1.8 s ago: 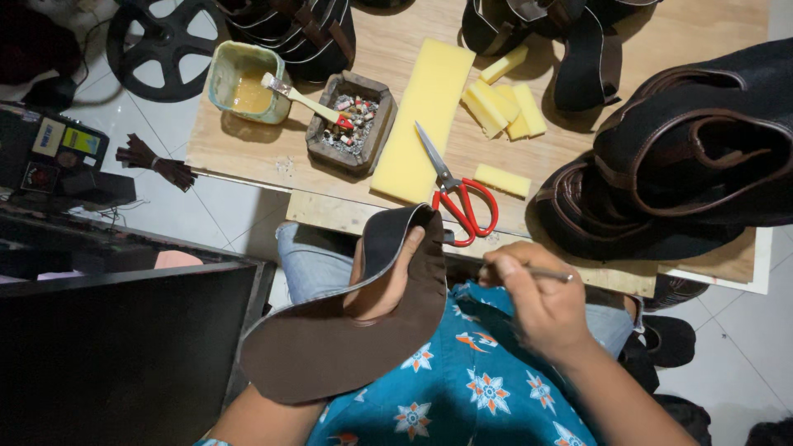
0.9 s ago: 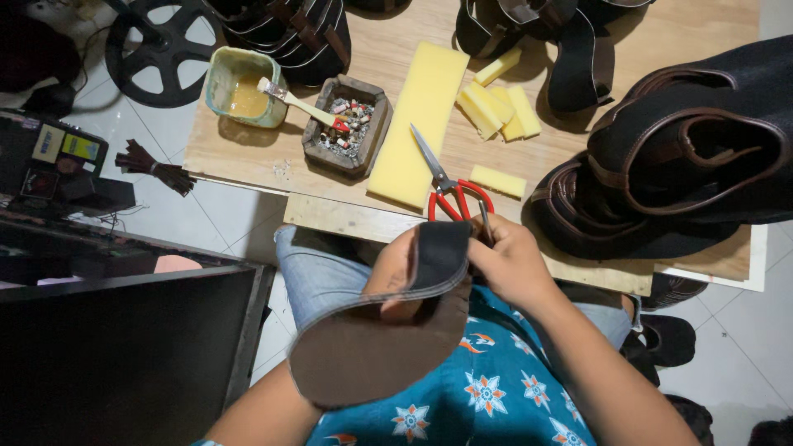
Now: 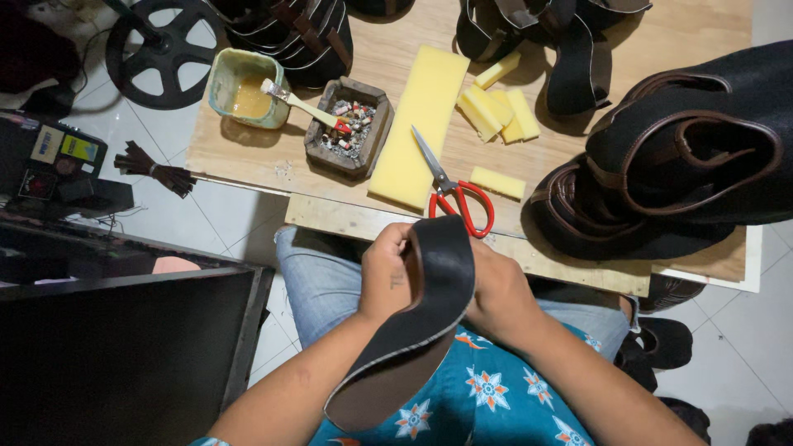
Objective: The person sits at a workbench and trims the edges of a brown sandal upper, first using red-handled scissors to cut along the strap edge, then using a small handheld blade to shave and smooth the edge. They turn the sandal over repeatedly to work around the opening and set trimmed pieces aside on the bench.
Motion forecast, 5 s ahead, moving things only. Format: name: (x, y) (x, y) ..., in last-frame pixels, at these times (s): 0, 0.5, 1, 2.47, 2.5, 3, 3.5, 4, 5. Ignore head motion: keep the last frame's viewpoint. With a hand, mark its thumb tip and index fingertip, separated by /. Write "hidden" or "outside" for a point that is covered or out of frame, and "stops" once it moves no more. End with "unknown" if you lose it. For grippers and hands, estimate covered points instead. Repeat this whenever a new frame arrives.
brown and black shoe upper: (415, 316) (386, 336) (343, 325) (334, 321) (334, 321) (357, 318) (390, 331) (383, 328) (396, 239)
thin metal rod tool: (477, 248) (478, 250) (561, 297) (485, 315) (485, 315) (476, 275) (469, 247) (481, 241) (477, 236)
left hand: (423, 246)/(422, 234) (420, 247)/(420, 230) (398, 236)/(407, 235) (406, 246)/(415, 241) (406, 247)/(415, 242) (404, 241)/(407, 237) (424, 237)/(422, 234) (442, 254)/(431, 228) (439, 256)/(439, 246)
right hand: (443, 286)/(441, 260) (448, 273)/(451, 243) (575, 302)/(537, 284) (453, 315)/(456, 299) (456, 314)/(459, 298) (534, 253)/(513, 255) (441, 263)/(472, 267) (442, 258)/(455, 244) (450, 252)/(446, 245)

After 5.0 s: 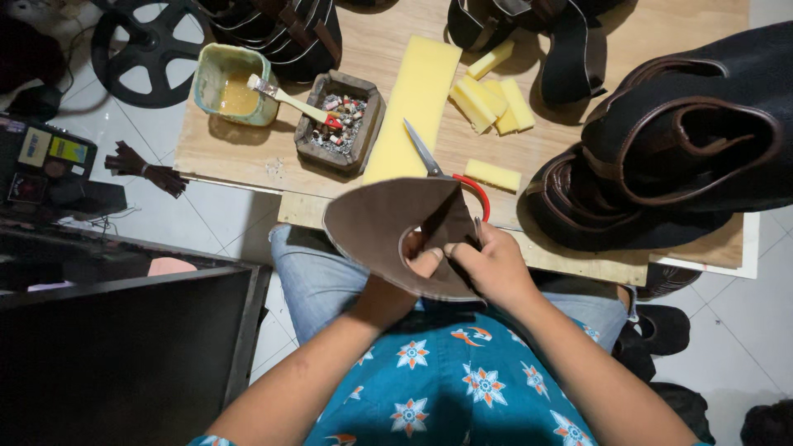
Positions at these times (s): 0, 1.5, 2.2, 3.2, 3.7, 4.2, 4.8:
brown and black shoe upper: (396, 235) (433, 327) (411, 331) (421, 342) (414, 338) (406, 347) (402, 325)
thin metal rod tool: (478, 230) hidden hidden (480, 247) (474, 255) (469, 263) (461, 256)
left hand: (440, 252)/(440, 241) (435, 251)/(431, 220) (428, 251)/(432, 247) (439, 266)/(437, 253) (431, 252)/(430, 241) (427, 249)/(432, 241) (422, 242)/(421, 234)
right hand: (451, 247)/(447, 241) (471, 235)/(468, 227) (458, 256)/(453, 242) (446, 259)/(461, 246) (462, 260)/(461, 247) (440, 282)/(443, 269) (439, 266)/(444, 267)

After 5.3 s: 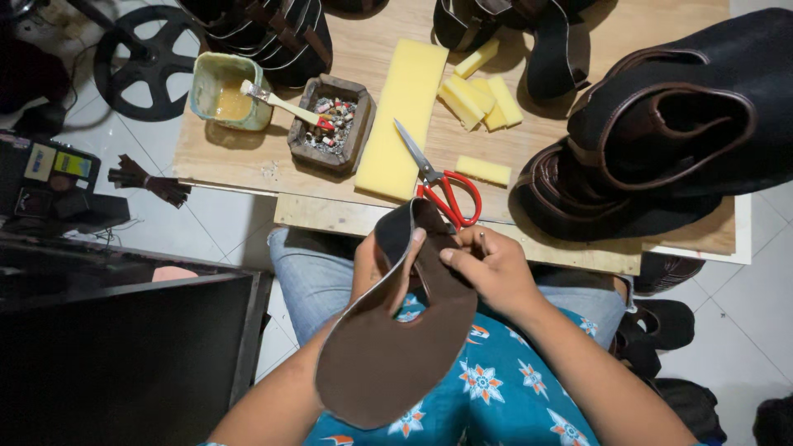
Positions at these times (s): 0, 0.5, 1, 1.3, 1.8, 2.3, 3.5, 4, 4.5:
brown and black shoe upper: (403, 325) (424, 241) (554, 108) (557, 117) (490, 113) (533, 161) (510, 138) (507, 118) (434, 147)
thin metal rod tool: (495, 236) (539, 218) (535, 188) (522, 185) hidden hidden hidden (499, 188) hidden
left hand: (419, 230)/(421, 220) (433, 252)/(447, 226) (443, 206)/(442, 168) (431, 192)/(414, 147) (409, 182)/(393, 162) (437, 203)/(436, 181) (436, 208)/(444, 180) (441, 215)/(421, 156) (406, 201)/(431, 180)
right hand: (450, 255)/(450, 251) (481, 222)/(484, 212) (480, 183)/(483, 196) (480, 173)/(466, 172) (469, 196)/(458, 186) (475, 188)/(469, 182) (450, 190)/(444, 190) (464, 182)/(459, 194) (475, 234)/(483, 174)

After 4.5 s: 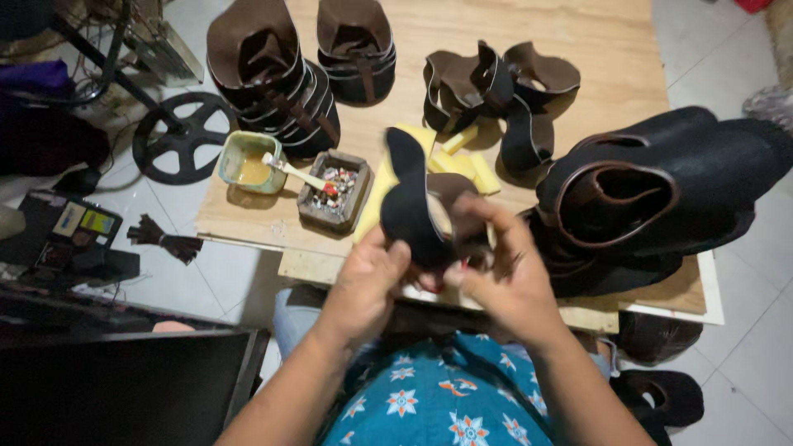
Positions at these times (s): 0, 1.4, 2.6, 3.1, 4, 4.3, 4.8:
brown and black shoe upper: (428, 204) (409, 65) (335, 38) stops
thin metal rod tool: hidden (452, 153) (475, 64) (455, 131) (414, 264) (438, 211) (421, 232)
brown and black shoe upper: (491, 77) hidden (451, 71) (335, 221) (315, 303) (358, 293) (334, 299)
small yellow foam strip: hidden (456, 234) (456, 234) (456, 234) (456, 234) (441, 239) (413, 249)
left hand: (401, 246)/(424, 230) (377, 246)/(365, 258) (376, 252)/(364, 263) (379, 257)/(376, 258) (396, 284)/(377, 288) (377, 269)/(363, 281) (381, 269)/(372, 268)
right hand: (463, 279)/(469, 226) (417, 143)/(418, 129) (464, 63)/(484, 61) (411, 239)/(405, 219) (397, 268)/(392, 250) (436, 220)/(439, 202) (415, 244)/(424, 238)

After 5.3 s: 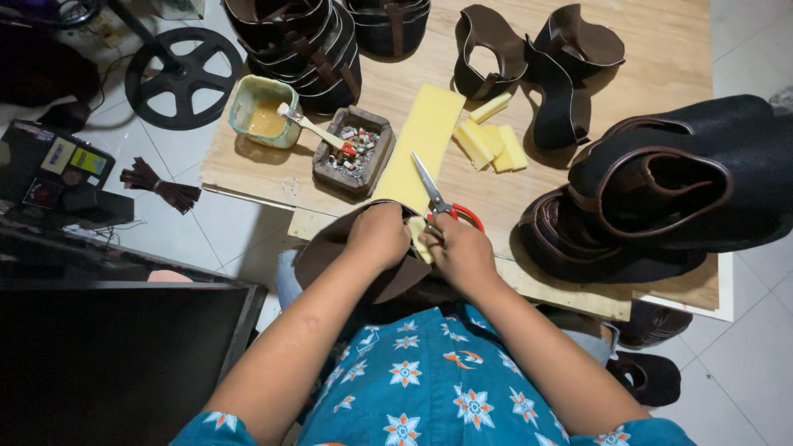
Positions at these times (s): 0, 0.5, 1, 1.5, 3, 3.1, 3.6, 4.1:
thin metal rod tool: (432, 223) (433, 218) (437, 221) (451, 214) hidden hidden hidden hidden
left hand: (408, 225)/(399, 221) (410, 243)/(403, 237) (420, 231)/(411, 233) (424, 237)/(410, 237) (417, 243)/(402, 229) (417, 246)/(400, 231) (420, 234)/(408, 225) (413, 242)/(403, 246)
right hand: (418, 232)/(430, 223) (419, 225)/(436, 207) (423, 225)/(429, 217) (427, 215)/(446, 210) (424, 243)/(426, 231) (425, 244)/(425, 232) (422, 225)/(426, 219) (423, 235)/(428, 229)

